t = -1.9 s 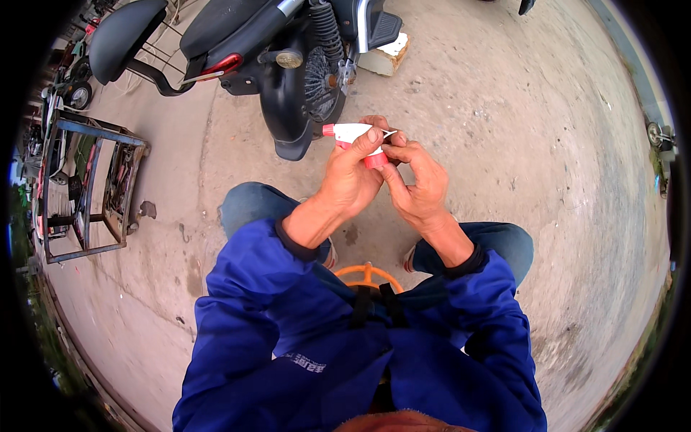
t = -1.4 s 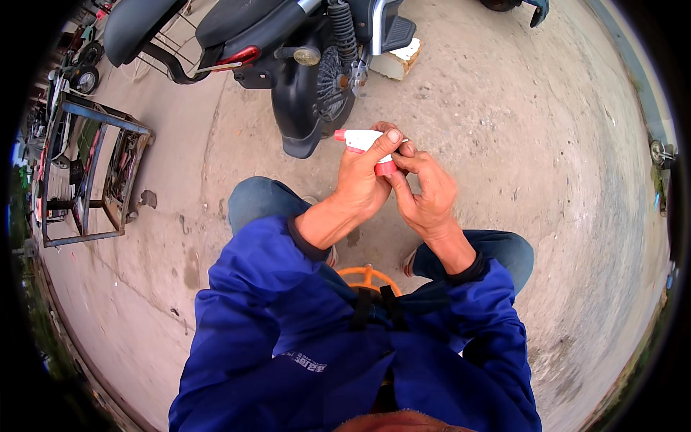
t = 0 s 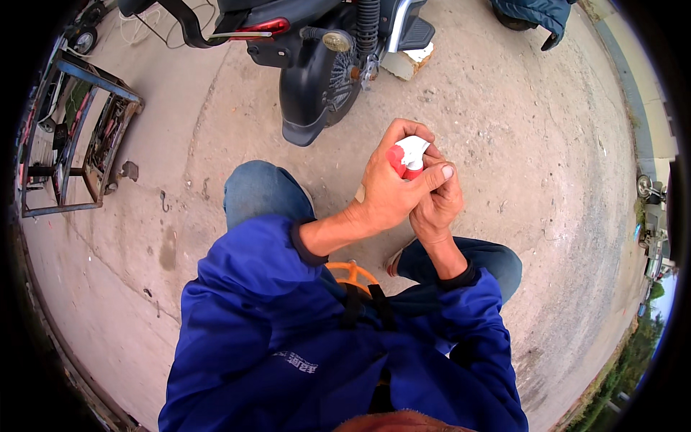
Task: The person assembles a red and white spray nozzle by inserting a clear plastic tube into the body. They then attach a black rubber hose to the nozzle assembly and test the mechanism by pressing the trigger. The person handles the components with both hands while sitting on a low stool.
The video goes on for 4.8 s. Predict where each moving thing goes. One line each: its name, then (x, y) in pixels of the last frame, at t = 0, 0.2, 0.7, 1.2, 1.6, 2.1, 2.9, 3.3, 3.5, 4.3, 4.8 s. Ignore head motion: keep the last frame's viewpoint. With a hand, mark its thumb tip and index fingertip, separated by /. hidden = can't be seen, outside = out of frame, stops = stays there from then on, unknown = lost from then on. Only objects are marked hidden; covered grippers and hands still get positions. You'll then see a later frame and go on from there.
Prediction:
red and white trigger spray head: (409, 153) (399, 153) (404, 130) (406, 134) (408, 135) (405, 135) (408, 139) (413, 135) (418, 140) (375, 236) (84, 217)
small red nozzle cap: (395, 154) (383, 153) hidden hidden hidden hidden hidden (381, 120) (392, 130) hidden hidden
left hand: (446, 169)/(429, 140) (441, 157)/(425, 142) (388, 107)/(429, 123) (387, 112)/(429, 132) (390, 109)/(433, 135) (388, 110)/(431, 137) (397, 116)/(423, 136) (407, 122)/(429, 129) (423, 137)/(434, 137) (389, 242)/(389, 227) (76, 209)/(100, 179)
right hand: (416, 169)/(423, 157) (409, 172)/(418, 161) (416, 161)/(422, 143) (422, 154)/(416, 147) (428, 148)/(416, 149) (425, 148)/(412, 146) (423, 154)/(410, 156) (428, 160)/(422, 156) (438, 173)/(439, 175) (424, 236)/(429, 249) (484, 210)/(490, 228)

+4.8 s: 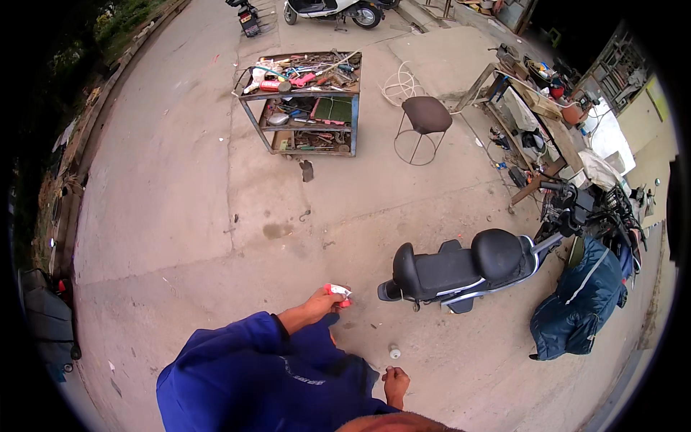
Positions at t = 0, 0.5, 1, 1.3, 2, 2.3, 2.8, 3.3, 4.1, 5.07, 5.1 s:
red and white trigger spray head: (339, 294) (217, 244) (212, 192) (207, 185) (181, 161) (178, 144) (191, 65) (212, 37) (204, 21) (190, 36) (190, 37)
black air hose with metal chuck: (242, 76) (242, 76) (242, 76) (242, 76) (242, 76) (242, 76) (233, 32) (224, 37) (218, 27) (212, 34) (212, 35)
small red nozzle cap: hidden hidden hidden hidden (181, 170) (178, 154) hidden hidden hidden hidden hidden
left hand: (343, 297)/(349, 292) (218, 243)/(224, 234) (210, 189)/(214, 184) (206, 181)/(208, 179) (180, 153)/(178, 155) (178, 138)/(176, 141) (186, 66)/(191, 66) (207, 37)/(211, 37) (199, 17)/(201, 20) (185, 36)/(188, 36) (185, 37)/(188, 37)
right hand: (390, 367)/(387, 372) (362, 235)/(364, 227) (328, 126)/(329, 118) (286, 83)/(284, 78) (252, 89)/(254, 83) (258, 67)/(261, 67) (245, 23)/(244, 22) (238, 23)/(233, 22) (215, 13)/(202, 13) (202, 24)/(204, 21) (202, 25)/(204, 22)

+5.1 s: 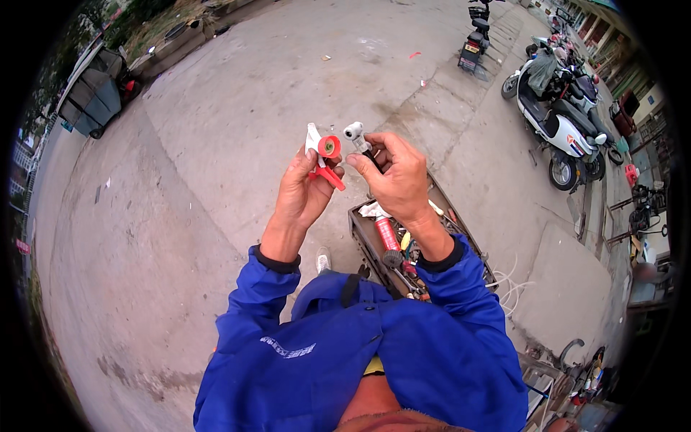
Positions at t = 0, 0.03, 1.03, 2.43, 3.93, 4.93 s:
red and white trigger spray head: (321, 151) (320, 152) (351, 164) (366, 180) (299, 166) (283, 140)
black air hose with metal chuck: (373, 160) (370, 162) (401, 177) (403, 190) (364, 182) (358, 159)
small red nozzle cap: hidden hidden (349, 196) (360, 205) (299, 187) (282, 156)
left hand: (308, 149)/(323, 140) (307, 150)/(323, 141) (359, 165)/(352, 141) (382, 165)/(390, 147) (311, 137)/(314, 131) (296, 112)/(299, 104)
right hand: (354, 157)/(369, 143) (352, 160)/(367, 146) (385, 173)/(394, 157) (390, 189)/(400, 176) (423, 274)/(424, 266) (432, 280)/(439, 262)

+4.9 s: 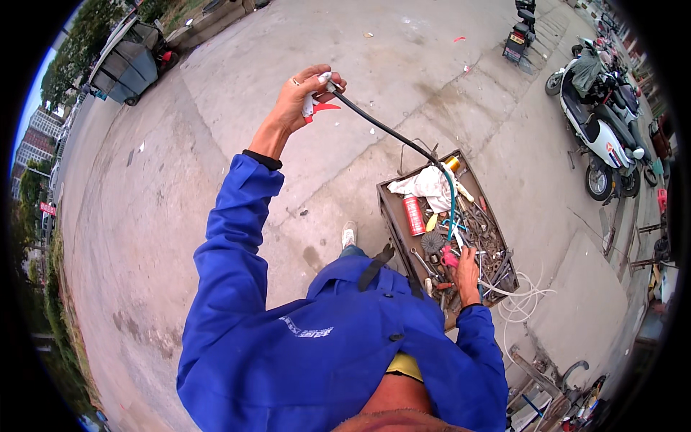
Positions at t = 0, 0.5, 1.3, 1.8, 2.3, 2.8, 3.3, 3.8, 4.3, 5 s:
red and white trigger spray head: (311, 104) (308, 107) (322, 114) (326, 115) (317, 128) (312, 140) (323, 158) (363, 153) (350, 175) (381, 167)
black air hose with metal chuck: (389, 131) (389, 138) (382, 133) (396, 145) (397, 164) (400, 188) (412, 216) (417, 204) (418, 176) (415, 191)
small red nozzle cap: (309, 120) (306, 125) (318, 131) (322, 135) (318, 149) (332, 160) (348, 170) (363, 182) (350, 203) (391, 191)
left hand: (325, 77)/(330, 70) (322, 82)/(331, 73) (338, 84)/(349, 76) (347, 93)/(355, 83) (333, 108)/(348, 90) (341, 155)/(344, 135) (350, 181)/(354, 162) (375, 164)/(385, 145) (349, 174)/(364, 148) (367, 181)/(377, 145)
right hand: (454, 269)/(463, 250) (455, 267)/(462, 258) (461, 265)/(468, 256) (461, 271)/(465, 265) (457, 273)/(463, 264) (454, 277)/(459, 269) (457, 273)/(461, 270) (441, 232)/(457, 207) (418, 189)/(409, 177) (394, 198)/(408, 183)

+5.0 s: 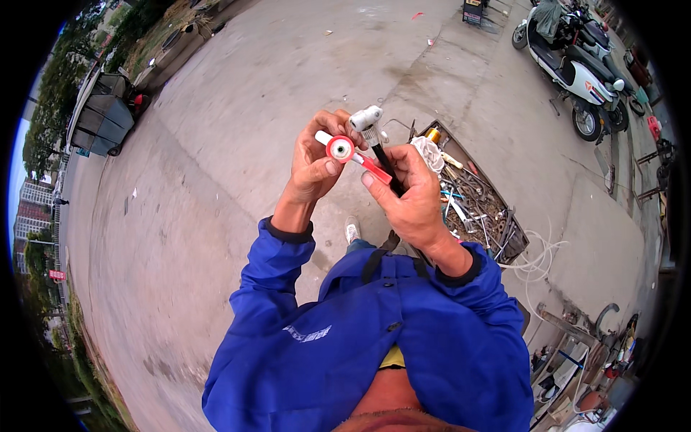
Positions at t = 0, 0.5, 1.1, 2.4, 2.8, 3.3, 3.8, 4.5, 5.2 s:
red and white trigger spray head: (345, 151) (350, 146) (342, 149) (359, 141) (359, 141) (359, 142) (360, 143) (351, 141) (364, 144)
black air hose with metal chuck: (387, 166) (407, 153) (398, 160) (398, 138) (404, 142) (408, 144) (405, 146) (413, 145) (407, 166)
small red nozzle cap: (361, 171) (385, 159) (373, 161) (388, 149) (390, 145) (392, 145) (394, 145) (401, 146) (397, 167)
left hand: (333, 167)/(337, 131) (353, 160)/(344, 122) (325, 150)/(329, 123) (352, 138)/(347, 117) (350, 138)/(347, 117) (348, 139)/(344, 117) (349, 139)/(347, 118) (329, 136)/(350, 122) (344, 138)/(361, 120)
right hand: (367, 178)/(378, 161) (391, 163)/(394, 146) (372, 168)/(384, 158) (388, 150)/(397, 137) (386, 151)/(398, 135) (391, 151)/(400, 134) (389, 154)/(398, 135) (396, 157)/(404, 135) (387, 167)/(395, 156)

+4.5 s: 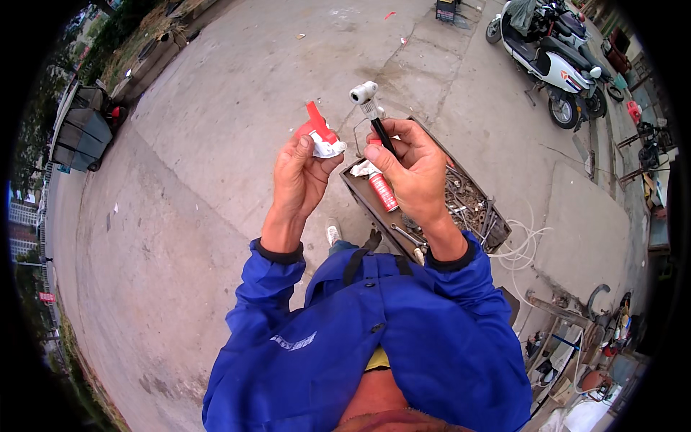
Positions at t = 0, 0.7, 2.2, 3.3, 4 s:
red and white trigger spray head: (323, 138) (336, 141) (297, 120) stops
black air hose with metal chuck: (384, 138) (379, 160) (365, 157) (356, 162) (361, 171)
small red nozzle cap: (373, 139) (370, 161) hidden hidden hidden
left hand: (301, 135)/(321, 120) (316, 135)/(333, 117) (313, 123)/(315, 104) (304, 127)/(308, 109) (303, 129)/(321, 96)
right hand: (368, 151)/(375, 129) (359, 162)/(367, 150) (355, 162)/(359, 133) (356, 155)/(349, 165) (360, 138)/(345, 155)

